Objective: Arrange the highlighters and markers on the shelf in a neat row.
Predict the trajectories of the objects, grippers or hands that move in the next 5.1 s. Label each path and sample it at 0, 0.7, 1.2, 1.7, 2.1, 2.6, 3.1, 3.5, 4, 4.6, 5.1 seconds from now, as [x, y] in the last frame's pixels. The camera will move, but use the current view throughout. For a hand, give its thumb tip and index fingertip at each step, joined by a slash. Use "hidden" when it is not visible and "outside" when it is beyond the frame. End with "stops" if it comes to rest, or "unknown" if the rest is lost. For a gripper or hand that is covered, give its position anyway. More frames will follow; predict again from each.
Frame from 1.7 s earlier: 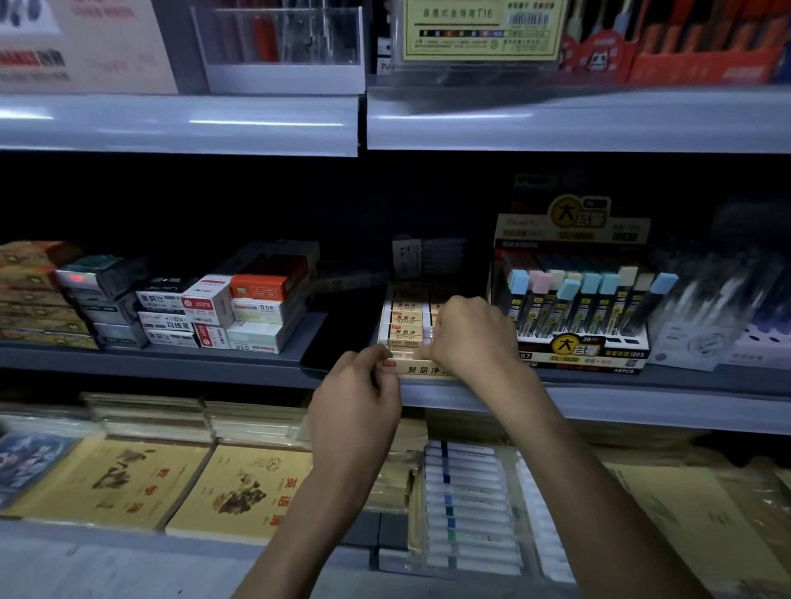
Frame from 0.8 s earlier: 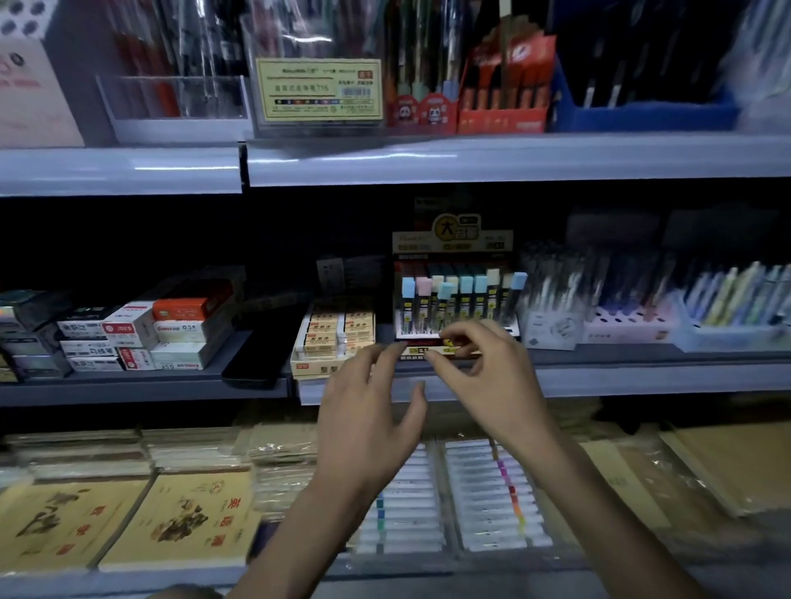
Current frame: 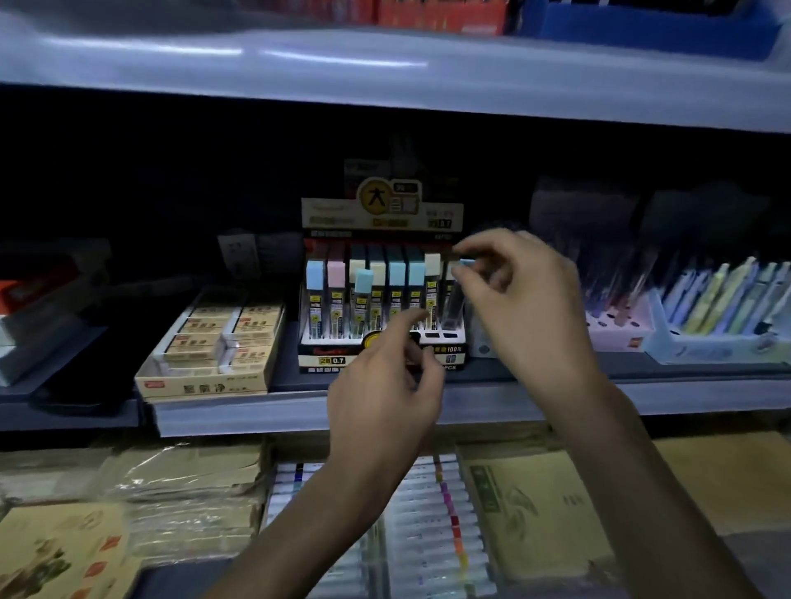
pencil lead tube with blue cap: [456, 294] [452, 302] [452, 306] [453, 302] [456, 294] [460, 293] [473, 283] [457, 286] [474, 280] [471, 280] [456, 281]
left hand: [435, 348]/[429, 306] [411, 340]/[421, 319] [427, 333]/[425, 303] [430, 332]/[429, 302] [432, 329]/[435, 312] [440, 330]/[446, 323] [473, 324]/[443, 318] [456, 318]/[460, 352] [444, 344]/[441, 310] [443, 341]/[439, 303] [445, 346]/[445, 307]
right hand: [462, 264]/[456, 248] [438, 255]/[434, 247] [435, 260]/[431, 255] [450, 256]/[436, 254] [465, 241]/[457, 241] [459, 270]/[465, 264] [492, 239]/[486, 223] [472, 241]/[477, 235] [478, 242]/[495, 241] [477, 244]/[489, 233] [453, 244]/[463, 221]

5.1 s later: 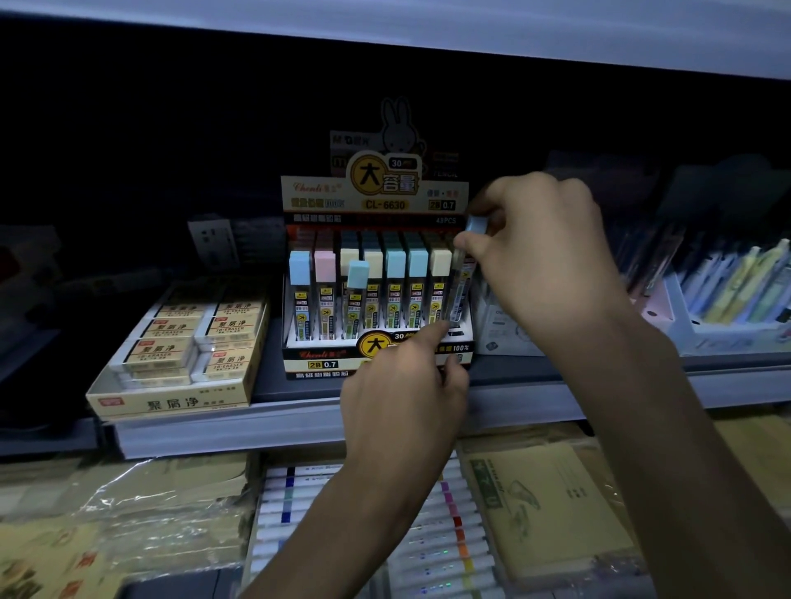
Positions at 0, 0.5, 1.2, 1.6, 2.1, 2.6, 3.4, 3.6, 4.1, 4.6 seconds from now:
pencil lead tube with blue cap: [465, 272] [477, 273] [480, 276] [463, 286] [459, 288] [465, 276] stops
left hand: [452, 347]/[450, 301] [454, 346]/[447, 305] [458, 348]/[447, 304] [457, 348]/[446, 303] [458, 347]/[448, 304] [455, 351]/[449, 310] [263, 322]/[270, 294] [263, 317]/[274, 289] [278, 322]/[281, 299] [283, 315]/[279, 250]
right hand: [461, 228]/[471, 200] [480, 224]/[495, 199] [494, 236]/[494, 239] [457, 257]/[476, 237] [469, 253]/[464, 252] [490, 262]/[465, 240] [322, 273]/[301, 253] [333, 271]/[301, 254] [340, 253]/[320, 233] [336, 262]/[330, 254]

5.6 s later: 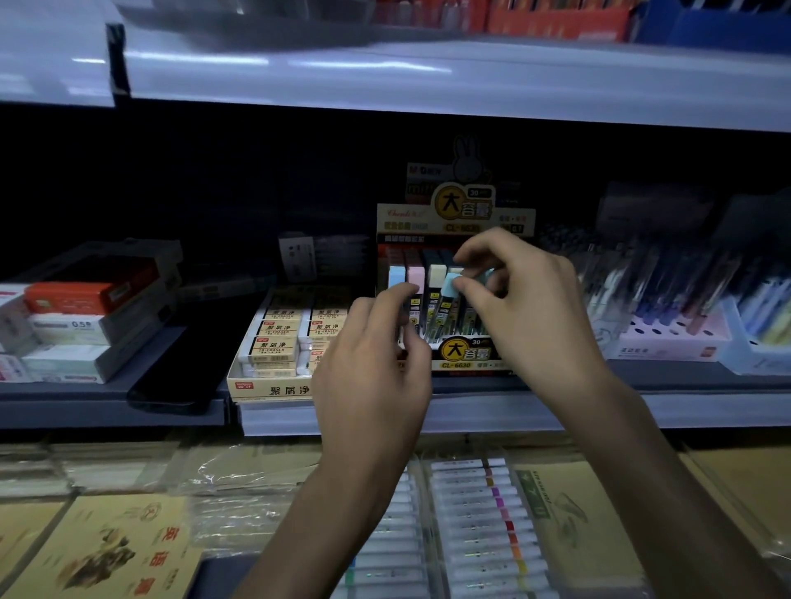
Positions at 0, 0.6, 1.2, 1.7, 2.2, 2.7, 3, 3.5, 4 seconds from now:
left hand: [409, 327]/[410, 287] [412, 352]/[419, 328] [412, 350]/[419, 326] [420, 389]/[418, 354] [320, 552]/[332, 512] [340, 574]/[331, 507] [353, 560]/[336, 491] [356, 556]/[337, 492] [351, 561]/[334, 499]
right hand: [458, 277]/[456, 263] [442, 269]/[431, 265] [444, 272]/[438, 265] [452, 350]/[447, 319] [426, 527]/[418, 506] [399, 554]/[390, 507] [403, 547]/[390, 501] [403, 547]/[387, 503] [415, 545]/[397, 507]

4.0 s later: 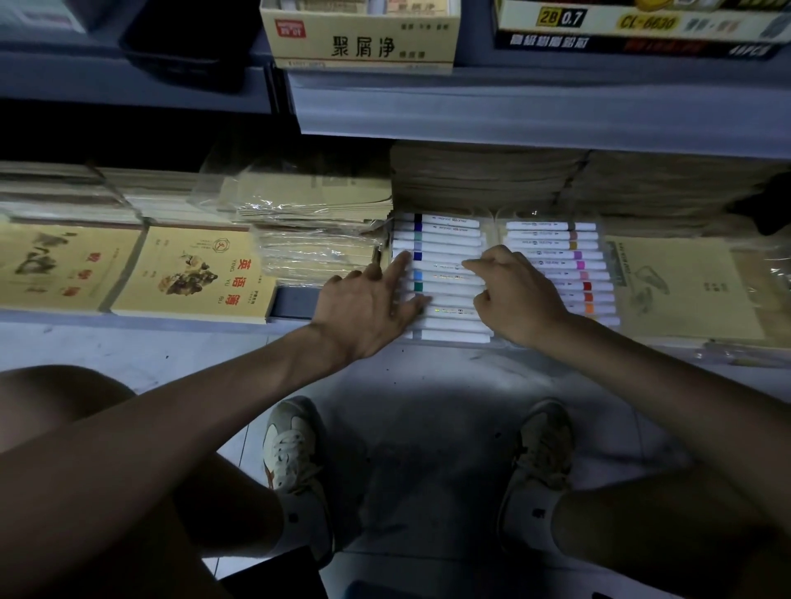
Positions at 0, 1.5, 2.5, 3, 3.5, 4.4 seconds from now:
left hand: [423, 297]/[403, 243] [422, 307]/[408, 260] [419, 319]/[405, 276] [426, 320]/[402, 278] [422, 337]/[408, 287] [420, 348]/[410, 294]
right hand: [486, 293]/[468, 259] [481, 313]/[466, 272] [477, 329]/[458, 287] [469, 332]/[456, 284] [469, 335]/[449, 296] [469, 349]/[449, 308]

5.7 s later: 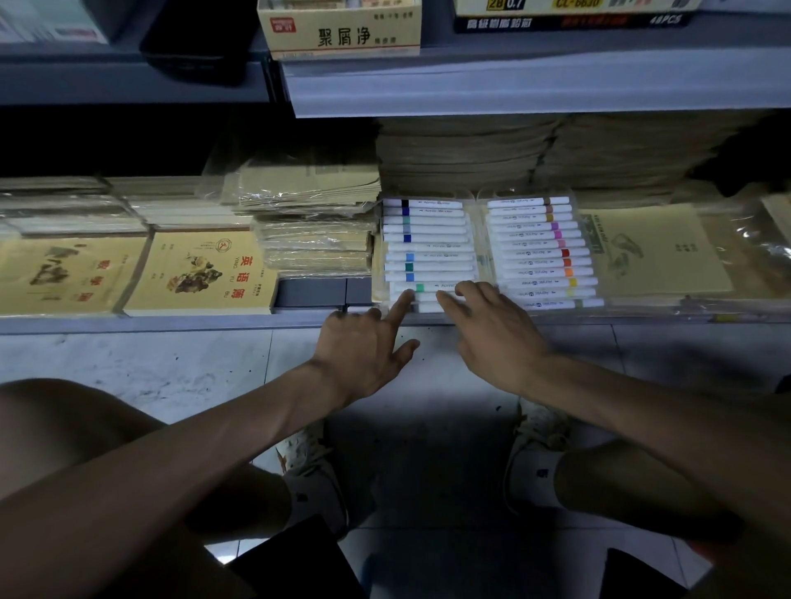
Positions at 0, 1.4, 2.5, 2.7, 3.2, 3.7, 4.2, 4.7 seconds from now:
left hand: [420, 334]/[412, 276] [400, 294]/[396, 305] [421, 305]/[381, 294] [422, 298]/[374, 284] [404, 277]/[378, 238] [408, 270]/[401, 256] [399, 271]/[406, 264] [389, 275]/[402, 260]
right hand: [470, 342]/[448, 297] [465, 339]/[444, 300] [461, 325]/[439, 301] [451, 302]/[431, 277] [456, 277]/[468, 243] [457, 273]/[461, 258] [459, 260]/[461, 250] [463, 265]/[466, 235]

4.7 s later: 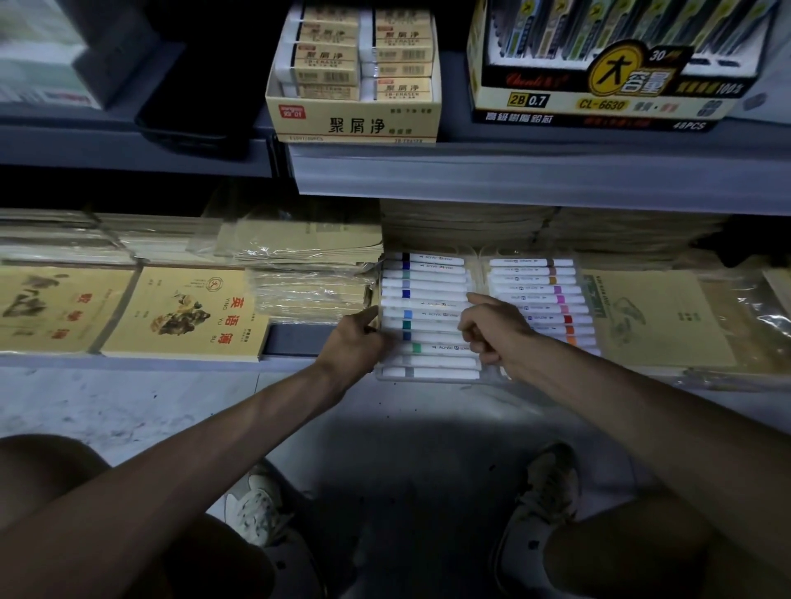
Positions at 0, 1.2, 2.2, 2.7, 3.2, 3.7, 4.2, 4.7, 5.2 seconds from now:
left hand: [387, 339]/[402, 323] [365, 344]/[383, 322] [370, 352]/[380, 332] [371, 365]/[390, 349] [376, 360]/[382, 346] [377, 365]/[385, 353] [370, 372]/[381, 356] [364, 383]/[378, 358] [363, 390]/[379, 374]
right hand: [464, 329]/[468, 295] [465, 351]/[464, 315] [472, 366]/[469, 331] [462, 367]/[468, 356] [474, 382]/[470, 343] [473, 383]/[470, 360] [465, 399]/[463, 374] [472, 402]/[465, 373] [469, 408]/[474, 366]

